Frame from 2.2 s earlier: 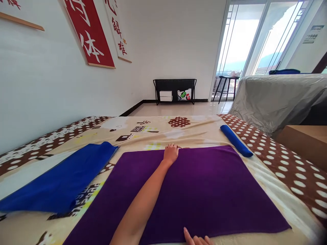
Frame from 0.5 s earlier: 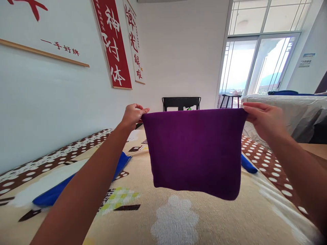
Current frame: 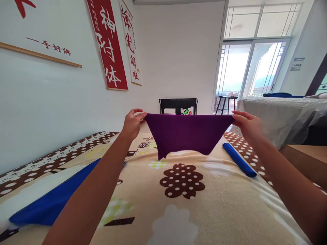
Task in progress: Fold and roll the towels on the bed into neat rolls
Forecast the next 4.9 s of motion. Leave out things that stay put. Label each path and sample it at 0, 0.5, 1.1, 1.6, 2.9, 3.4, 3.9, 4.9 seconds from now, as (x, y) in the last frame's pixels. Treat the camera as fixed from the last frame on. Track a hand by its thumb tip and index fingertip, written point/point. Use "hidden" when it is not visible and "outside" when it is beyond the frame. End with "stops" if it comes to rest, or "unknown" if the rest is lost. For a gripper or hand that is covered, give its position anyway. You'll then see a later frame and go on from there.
purple towel: (188, 133) (191, 204) (192, 211) stops
left hand: (148, 114)/(144, 113) (145, 234)/(142, 231) unknown
right hand: (232, 116)/(232, 115) (251, 239)/(245, 229) outside/(259, 237) (253, 221)/(252, 216) (207, 167)/(209, 169) (207, 165)/(210, 166) (206, 166)/(209, 167) (203, 170)/(205, 164)

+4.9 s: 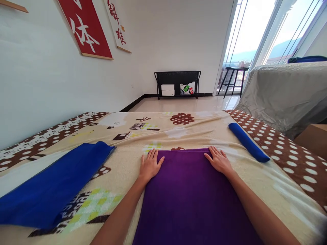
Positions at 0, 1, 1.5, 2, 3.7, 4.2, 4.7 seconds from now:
purple towel: (192, 194) (192, 201) stops
left hand: (163, 158)/(159, 150) outside/(130, 244) outside outside/(144, 235) outside outside outside
right hand: (205, 155)/(207, 148) outside/(266, 238) unknown

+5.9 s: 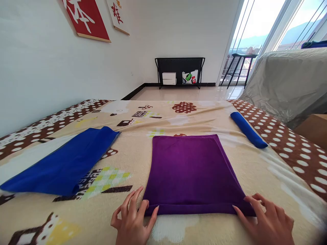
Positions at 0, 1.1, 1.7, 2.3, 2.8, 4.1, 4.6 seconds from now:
left hand: (155, 205)/(150, 206) (197, 229)/(202, 215) (157, 225)/(163, 204) (136, 218)/(148, 208) (139, 218)/(145, 210) (175, 207)/(184, 196) (157, 206)/(159, 188)
right hand: (239, 208)/(246, 200) (206, 239)/(201, 213) (244, 234)/(233, 209) (258, 228)/(245, 211) (260, 224)/(250, 212) (218, 207)/(208, 198) (229, 211)/(227, 188)

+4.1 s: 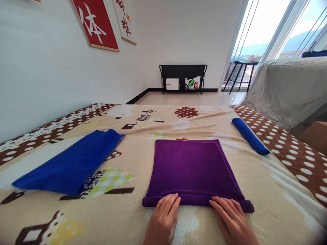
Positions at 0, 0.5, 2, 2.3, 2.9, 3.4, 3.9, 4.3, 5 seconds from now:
purple towel: (193, 173) (192, 172) (192, 173) (191, 172) (191, 173) (191, 173) (190, 182) (190, 181) (192, 178)
left hand: (175, 210)/(184, 200) (158, 209)/(161, 190) (179, 199)/(183, 183) (169, 189)/(171, 174) (143, 209)/(155, 199) (140, 203)/(151, 200) (158, 206)/(164, 195) (159, 206)/(161, 189) (180, 193)/(185, 178)
right hand: (218, 212)/(209, 203) (230, 217)/(228, 193) (208, 205)/(205, 185) (218, 195)/(216, 176) (249, 216)/(237, 202) (245, 203)/(237, 200) (229, 210)/(219, 198) (224, 210)/(223, 190) (202, 194)/(194, 179)

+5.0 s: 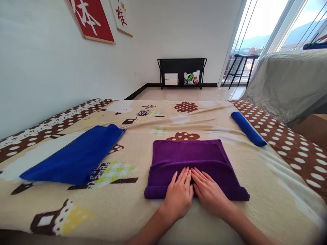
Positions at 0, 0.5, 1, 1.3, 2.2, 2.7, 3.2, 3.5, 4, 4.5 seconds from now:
purple towel: (192, 169) (191, 170) (191, 168) (191, 182) (191, 182) (191, 180) stops
left hand: (182, 182)/(186, 168) (156, 191)/(164, 180) (152, 191)/(162, 186) (146, 203)/(154, 203) (177, 209)/(179, 202) (181, 200)/(184, 193) (183, 207)/(192, 198) (180, 200)/(186, 190) (189, 201)/(194, 184) (179, 192)/(183, 178)
right hand: (202, 183)/(194, 170) (227, 187)/(222, 174) (234, 193)/(226, 187) (238, 204)/(232, 204) (229, 215)/(229, 203) (224, 202)/(216, 193) (210, 207)/(202, 197) (212, 207)/(206, 190) (201, 201)/(194, 185) (209, 192)/(204, 178)

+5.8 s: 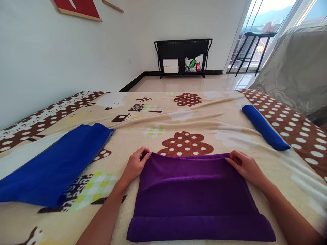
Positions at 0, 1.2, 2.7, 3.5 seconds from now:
purple towel: (195, 199) (196, 198) (194, 189) (194, 187)
left hand: (151, 153)/(150, 154) (162, 168)/(164, 154) (141, 212)/(150, 209) (178, 214)/(182, 193)
right hand: (227, 160)/(231, 162) (217, 175)/(212, 157) (243, 210)/(236, 203) (208, 215)/(201, 193)

